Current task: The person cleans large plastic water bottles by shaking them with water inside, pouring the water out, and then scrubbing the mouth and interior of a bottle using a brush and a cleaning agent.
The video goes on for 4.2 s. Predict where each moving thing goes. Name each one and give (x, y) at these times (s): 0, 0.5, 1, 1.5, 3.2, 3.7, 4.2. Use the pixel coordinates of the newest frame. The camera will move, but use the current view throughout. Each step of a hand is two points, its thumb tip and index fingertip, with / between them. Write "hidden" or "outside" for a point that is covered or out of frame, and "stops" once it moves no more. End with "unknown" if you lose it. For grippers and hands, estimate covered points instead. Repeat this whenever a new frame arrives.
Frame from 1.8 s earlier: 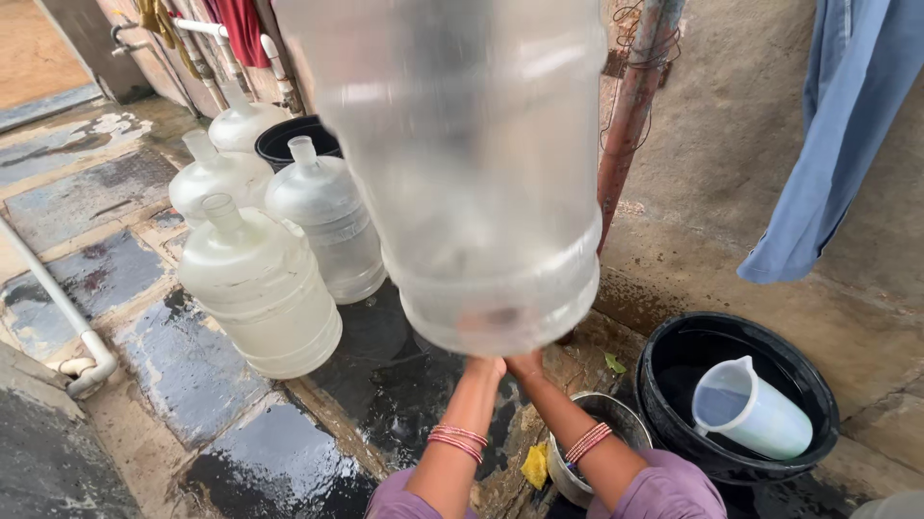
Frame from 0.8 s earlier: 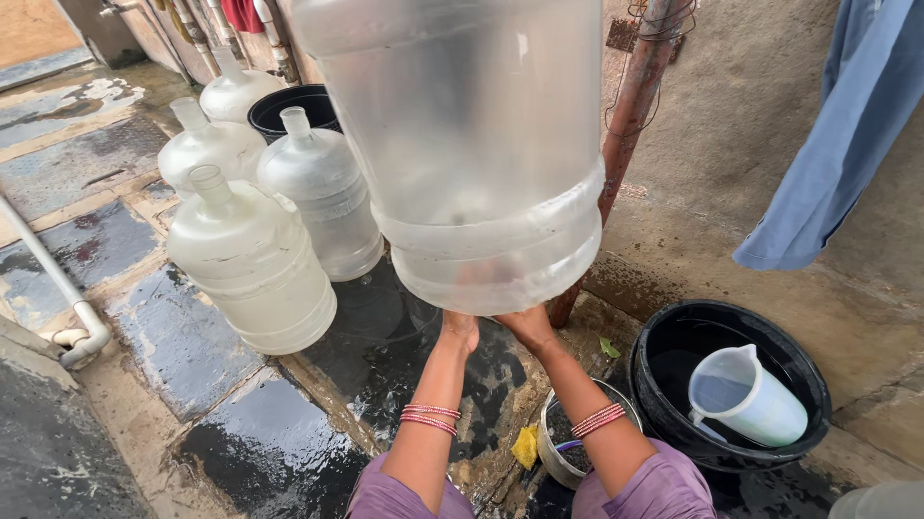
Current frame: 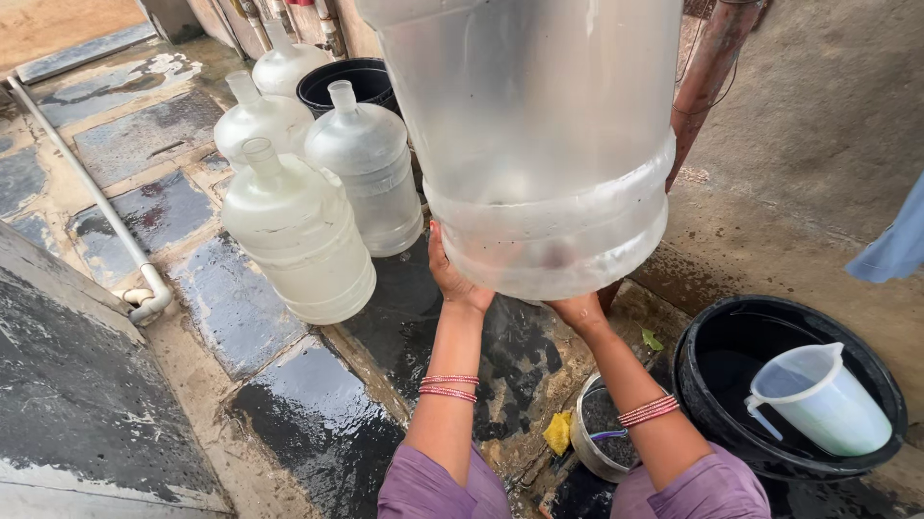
large clear plastic water bottle: (534, 137) (648, 144) (404, 146) (624, 161) (588, 181) (523, 149) (540, 166)
left hand: (432, 226)/(464, 200) (475, 225)/(490, 198) (372, 230)/(404, 189) (397, 196)/(450, 162) (375, 194)/(407, 159) (388, 211)/(410, 163) (367, 202)/(398, 172)
right hand: (536, 282)/(559, 257) (572, 249)/(601, 225) (568, 273)/(591, 242) (560, 277)/(585, 245) (551, 283)/(567, 248) (531, 279)/(558, 238) (527, 280)/(553, 240)

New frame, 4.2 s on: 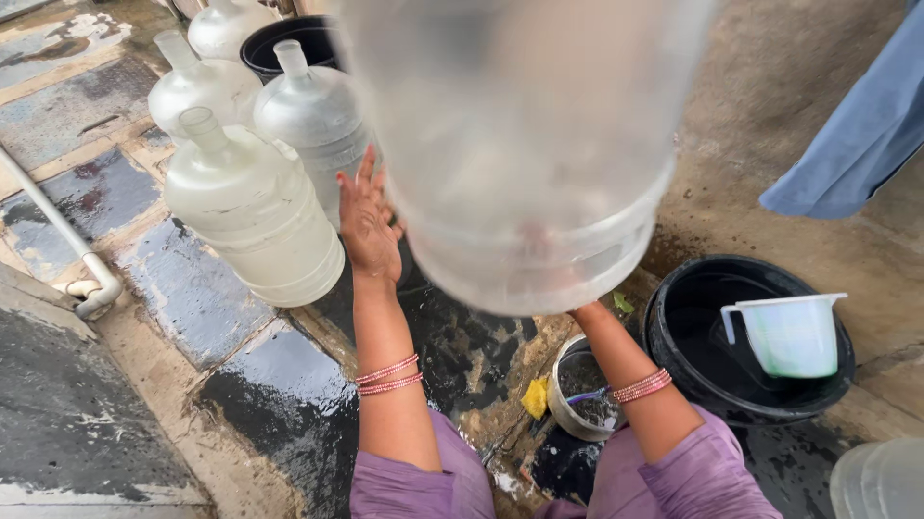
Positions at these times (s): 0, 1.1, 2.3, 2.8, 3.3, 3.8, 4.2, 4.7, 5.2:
large clear plastic water bottle: (520, 137) (385, 133) (615, 106) (488, 131) (647, 127) (491, 129) (676, 142) (438, 144) (630, 172)
left hand: (340, 182)/(371, 149) (361, 198)/(392, 165) (408, 208)/(435, 166) (358, 205)/(388, 167) (380, 206)/(412, 147) (377, 192)/(414, 152) (382, 187)/(442, 131) (343, 195)/(365, 153) (373, 176)/(396, 131)
right hand: (512, 256)/(537, 213) (545, 254)/(577, 220) (542, 232)/(577, 203) (529, 251)/(549, 214) (537, 242)/(564, 209) (543, 251)/(571, 218) (559, 226)/(587, 196) (535, 248)/(558, 215) (541, 233)/(565, 203)

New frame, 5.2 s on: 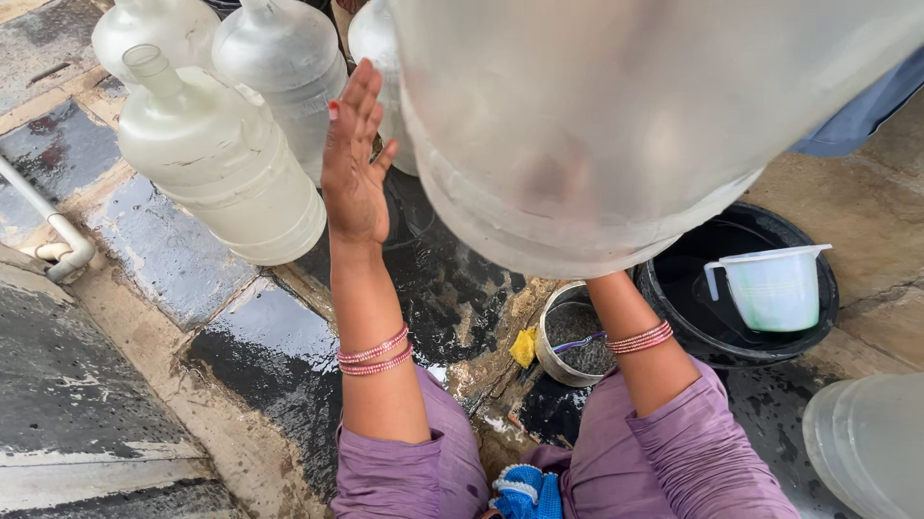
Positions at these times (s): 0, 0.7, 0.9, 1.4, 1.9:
large clear plastic water bottle: (621, 115) (606, 54) (594, 43) (582, 11) (543, 32)
left hand: (335, 119)/(362, 69) (356, 138)/(395, 99) (490, 160)/(536, 166) (502, 195)/(525, 182) (503, 192)/(523, 188)
right hand: (525, 184)/(551, 152) (517, 172)/(544, 138) (505, 169)/(540, 140) (511, 196)/(540, 164) (512, 197)/(541, 170)

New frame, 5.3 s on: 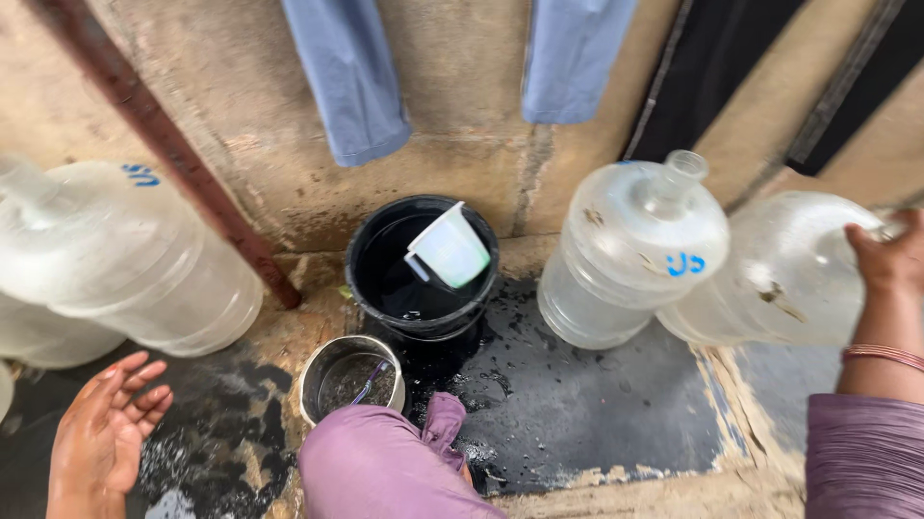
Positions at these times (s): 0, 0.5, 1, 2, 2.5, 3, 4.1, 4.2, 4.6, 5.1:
large clear plastic water bottle: (780, 271) hidden hidden hidden hidden hidden (654, 361) stops
large clear water bottle with blue US lettering: (127, 259) (127, 259) (127, 259) (147, 303) (138, 432) (129, 440) (97, 434) stops
left hand: (110, 372)/(136, 358) (124, 368)/(141, 355) (87, 356)/(93, 345) (34, 402)/(3, 397) (82, 414)/(63, 419) outside outside/(16, 359) outside (10, 384)/(93, 335) (24, 365)/(40, 387)

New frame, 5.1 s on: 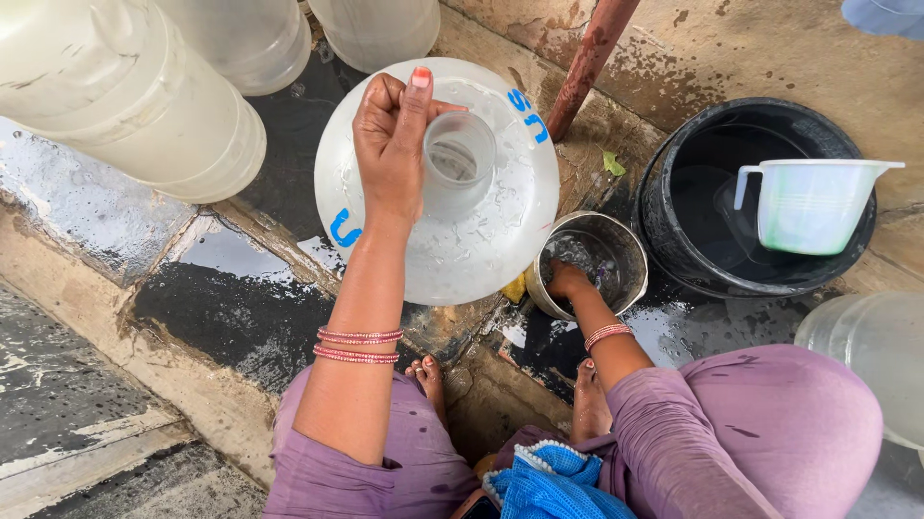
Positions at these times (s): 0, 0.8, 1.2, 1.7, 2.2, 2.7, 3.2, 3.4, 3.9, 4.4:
large clear water bottle with blue US lettering: (437, 183) (437, 183) (437, 183) (437, 183) (437, 183) (437, 183) (446, 206) (448, 211) (438, 214) (435, 216)
handful of dark gravel: hidden (590, 262) (602, 258) (600, 258) (601, 268) (611, 260) (637, 180) (607, 126) (590, 121) (579, 119)
left hand: (417, 81)/(411, 114) (448, 88)/(430, 111) (435, 82)/(425, 115) (445, 103)/(441, 95) (439, 92)/(435, 101) (411, 100)/(467, 110) (443, 109)/(498, 120) (455, 114)/(508, 124) (476, 119)/(523, 127) (476, 115)/(521, 125)
right hand: (540, 287)/(554, 258) (599, 235)/(591, 244) (620, 238)/(613, 231) (616, 240)/(609, 239) (622, 245)/(611, 249) (636, 243)/(624, 237) (665, 168)/(663, 148) (645, 102)/(639, 80) (652, 81)/(620, 73) (634, 74)/(601, 85)

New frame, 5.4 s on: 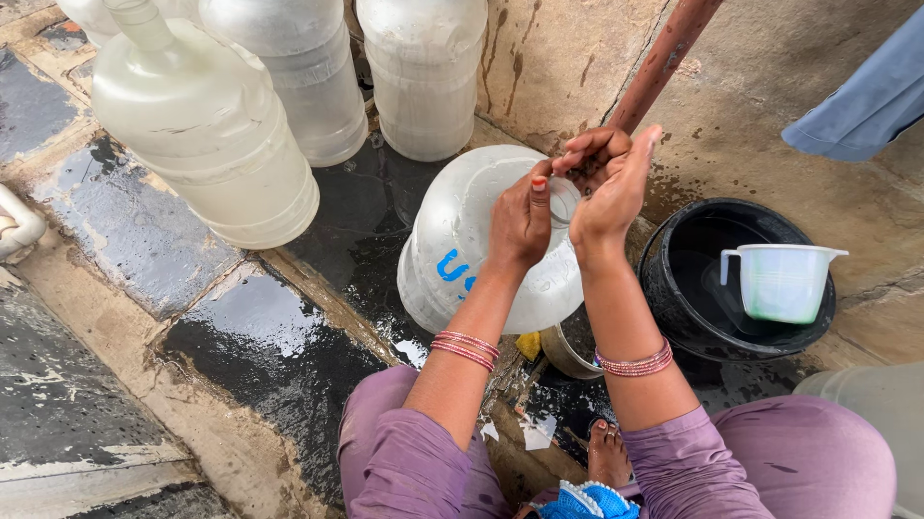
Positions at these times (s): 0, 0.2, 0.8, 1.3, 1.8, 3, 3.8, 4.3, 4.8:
large clear water bottle with blue US lettering: (491, 242) (497, 247) (504, 226) (502, 220) (500, 221) (502, 234) (492, 249) (495, 239) (502, 224)
handful of dark gravel: hidden hidden hidden hidden hidden (631, 309) (588, 190) (603, 152) hidden
left hand: (538, 175)/(559, 163) (533, 176)/(562, 159) (525, 180)/(539, 175) (570, 226)/(542, 169) (573, 217)/(541, 171) (576, 223)/(544, 177) (581, 235)/(564, 180) (587, 228)/(564, 171) (584, 219)/(557, 161)
right hand: (667, 134)/(587, 148) (661, 157)/(630, 154) (554, 324)/(568, 308) (541, 346)/(546, 323) (557, 312)/(550, 314) (649, 293)/(646, 288) (617, 159)/(604, 155) (651, 103)/(615, 131) (599, 296)/(589, 288)

